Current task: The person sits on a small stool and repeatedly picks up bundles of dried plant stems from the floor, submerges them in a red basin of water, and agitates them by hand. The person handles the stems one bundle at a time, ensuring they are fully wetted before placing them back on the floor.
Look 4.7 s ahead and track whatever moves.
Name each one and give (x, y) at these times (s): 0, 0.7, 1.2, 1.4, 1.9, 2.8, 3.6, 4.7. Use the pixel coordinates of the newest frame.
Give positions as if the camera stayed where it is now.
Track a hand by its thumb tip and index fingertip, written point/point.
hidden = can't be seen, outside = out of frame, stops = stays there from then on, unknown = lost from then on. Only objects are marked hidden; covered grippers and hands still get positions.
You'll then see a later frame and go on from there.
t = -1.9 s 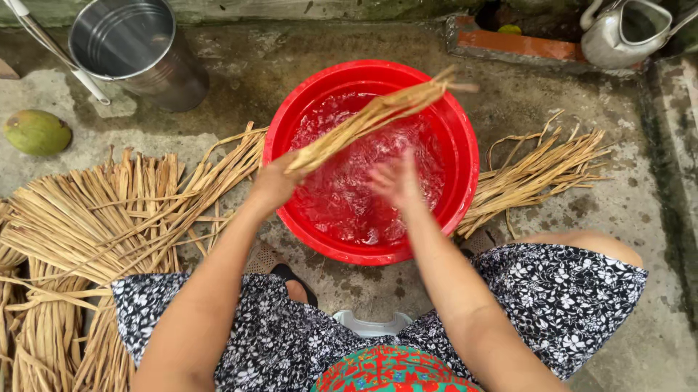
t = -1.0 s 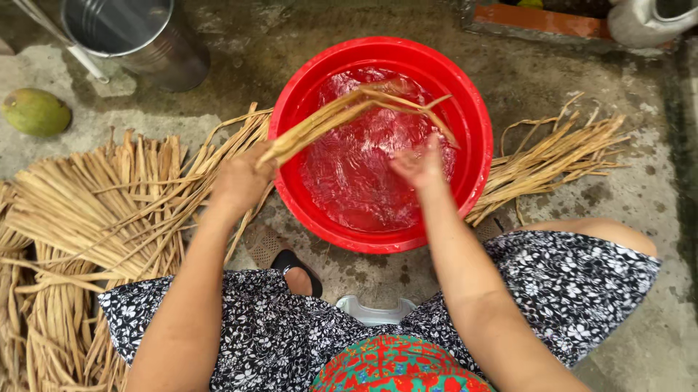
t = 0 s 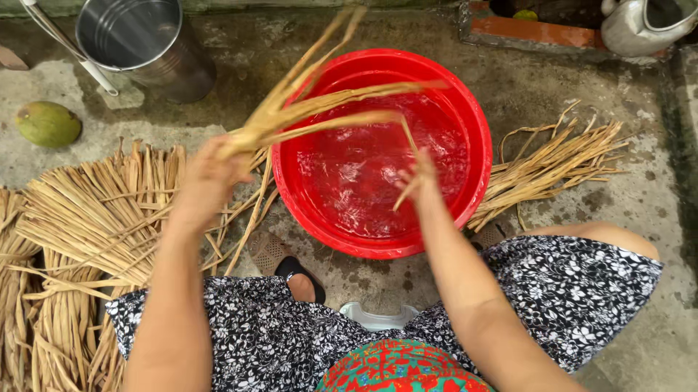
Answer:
bundle of dried plant stems: (305, 109) (339, 155) (397, 198) (386, 186) (349, 137) (318, 113) (371, 180) (337, 116)
left hand: (236, 163)/(241, 146) (345, 201)/(341, 196) (364, 246)/(379, 230) (338, 222)/(350, 205) (330, 176)/(329, 170) (278, 166)/(279, 150) (312, 207)/(322, 191) (309, 168)/(299, 144)
right hand: (425, 147)/(420, 151) (332, 172)/(335, 156) (401, 160)/(396, 161) (433, 146)/(425, 146) (354, 162)/(349, 163) (417, 146)/(406, 154) (459, 153)/(448, 150) (430, 174)/(435, 174)

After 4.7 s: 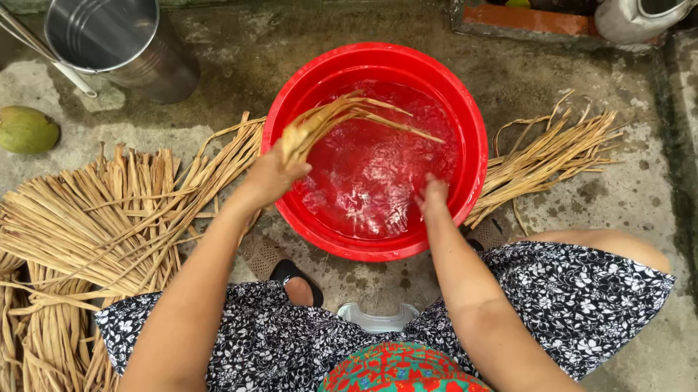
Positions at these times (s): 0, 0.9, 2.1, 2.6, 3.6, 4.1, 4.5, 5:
bundle of dried plant stems: (333, 113) (352, 114) (354, 146) (375, 153) (402, 171) (330, 119) (403, 181) (328, 98)
left hand: (306, 168)/(294, 143) (335, 205)/(315, 183) (284, 163)/(282, 151) (372, 212)/(363, 209) (387, 231)/(382, 217) (305, 150)/(299, 151) (383, 234)/(374, 220) (325, 158)/(313, 136)
right hand: (426, 167)/(430, 167) (398, 192)/(418, 183) (446, 118)/(426, 126) (376, 149)/(369, 146) (403, 146)/(396, 147) (392, 147)/(370, 162) (397, 142)/(394, 138) (387, 172)/(394, 169)

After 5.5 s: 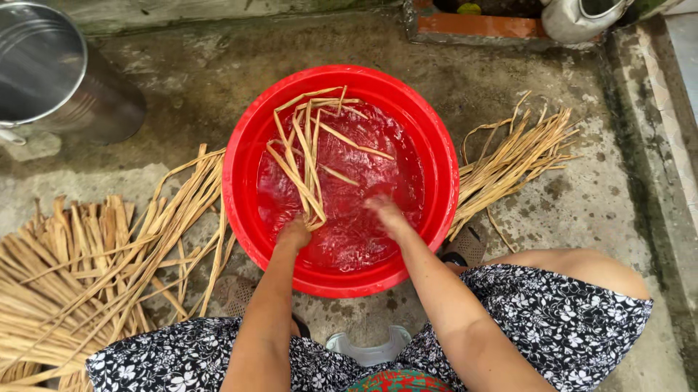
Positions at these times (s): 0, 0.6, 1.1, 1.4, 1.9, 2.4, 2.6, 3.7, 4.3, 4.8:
bundle of dried plant stems: (305, 158) (311, 170) (321, 168) (314, 176) (343, 191) (334, 142) (331, 161) (357, 151) (335, 161) (382, 177)
left hand: (308, 226)/(303, 211) (360, 241)/(359, 228) (335, 213)/(333, 216) (344, 186)/(342, 197) (261, 140)/(273, 138) (283, 170)/(286, 167) (305, 192)/(307, 189) (341, 205)/(338, 208) (345, 167)/(350, 169) (272, 121)/(283, 124)
right hand: (361, 199)/(371, 190) (330, 218)/(337, 215) (352, 226)/(353, 219) (337, 225)/(337, 217) (380, 208)/(374, 192) (361, 208)/(366, 182) (356, 227)/(355, 206) (364, 231)/(358, 206) (356, 221)/(359, 206) (464, 203)/(459, 198)

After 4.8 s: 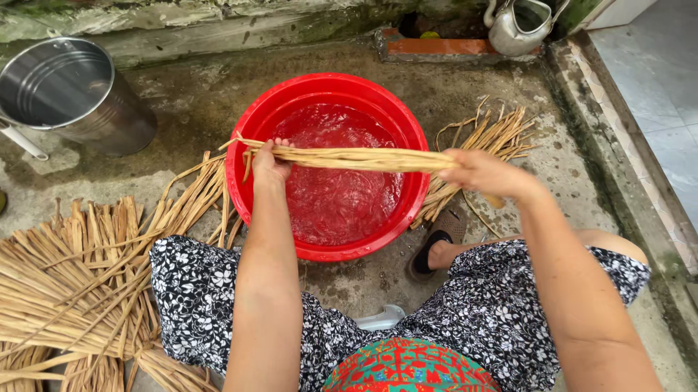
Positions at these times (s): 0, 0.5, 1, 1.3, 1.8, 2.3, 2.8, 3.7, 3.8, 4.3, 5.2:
bundle of dried plant stems: (365, 160) (327, 144) (314, 162) (312, 162) (379, 160) (610, 119) (480, 157) (482, 149) stops
bundle of dried plant stems: (188, 204) (188, 204) (188, 204) (188, 204) (188, 204) (188, 204) (188, 204) (188, 204) (188, 204) (191, 202) (199, 215)
left hand: (270, 128)/(280, 130) (291, 168)/(291, 170) (319, 202)/(319, 204) (329, 178)/(337, 187) (281, 149)/(293, 152) (292, 168)/(298, 170) (281, 182)/(285, 180) (214, 231)/(188, 233) (241, 240)/(199, 234) (220, 237)/(208, 233) (221, 258)/(205, 254)
right hand: (436, 176)/(433, 174) (376, 178)/(375, 165) (358, 224)/(364, 218) (339, 221)/(338, 213) (449, 171)/(442, 168) (627, 89)/(609, 88) (421, 200)/(423, 200) (433, 172)/(463, 149) (436, 173)/(464, 149) (443, 179)/(470, 155) (438, 175)/(465, 151)

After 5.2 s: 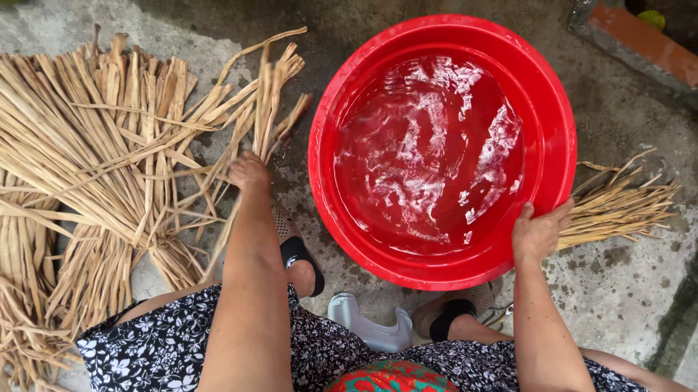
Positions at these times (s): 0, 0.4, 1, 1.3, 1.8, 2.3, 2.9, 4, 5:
bundle of dried plant stems: (260, 125) (251, 115) (235, 171) (404, 102) (419, 146) (464, 142) (474, 161) (491, 134) (481, 162)
left hand: (259, 164)/(245, 150) (262, 134)/(246, 130) (320, 137)/(324, 126) (429, 191)/(456, 175) (381, 159)/(393, 131) (374, 181)/(376, 156) (423, 157)/(397, 138) (350, 128)/(361, 104) (362, 129)/(360, 111)
right hand: (528, 207)/(577, 202) (524, 195)/(572, 190) (407, 188)/(473, 144) (412, 170)/(432, 140) (398, 200)/(401, 191) (414, 196)/(417, 187) (415, 160)/(409, 147) (534, 155)/(511, 145) (541, 161)/(513, 155)

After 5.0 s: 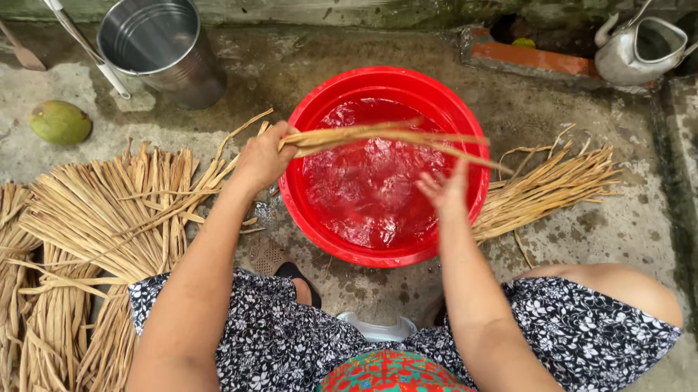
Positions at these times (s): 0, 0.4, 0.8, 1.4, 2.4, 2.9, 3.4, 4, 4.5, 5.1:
bundle of dried plant stems: (365, 134) (398, 158) (390, 173) (324, 123) (329, 100) (389, 172) (357, 100) (368, 131) (360, 156) (361, 154)
left hand: (301, 152)/(299, 142) (377, 225)/(376, 215) (330, 187)/(335, 181) (312, 158)/(316, 150) (293, 150)/(301, 142) (384, 242)/(386, 230) (319, 134)/(328, 116) (349, 204)/(342, 200) (394, 242)/(393, 227) (379, 190)/(381, 194)
right hand: (466, 152)/(453, 160) (384, 168)/(385, 163) (475, 142)/(464, 142) (437, 144)/(448, 140) (435, 148)/(431, 152) (396, 164)/(389, 168) (447, 160)/(438, 159) (413, 190)/(422, 181) (365, 210)/(372, 200) (365, 222)/(363, 210)

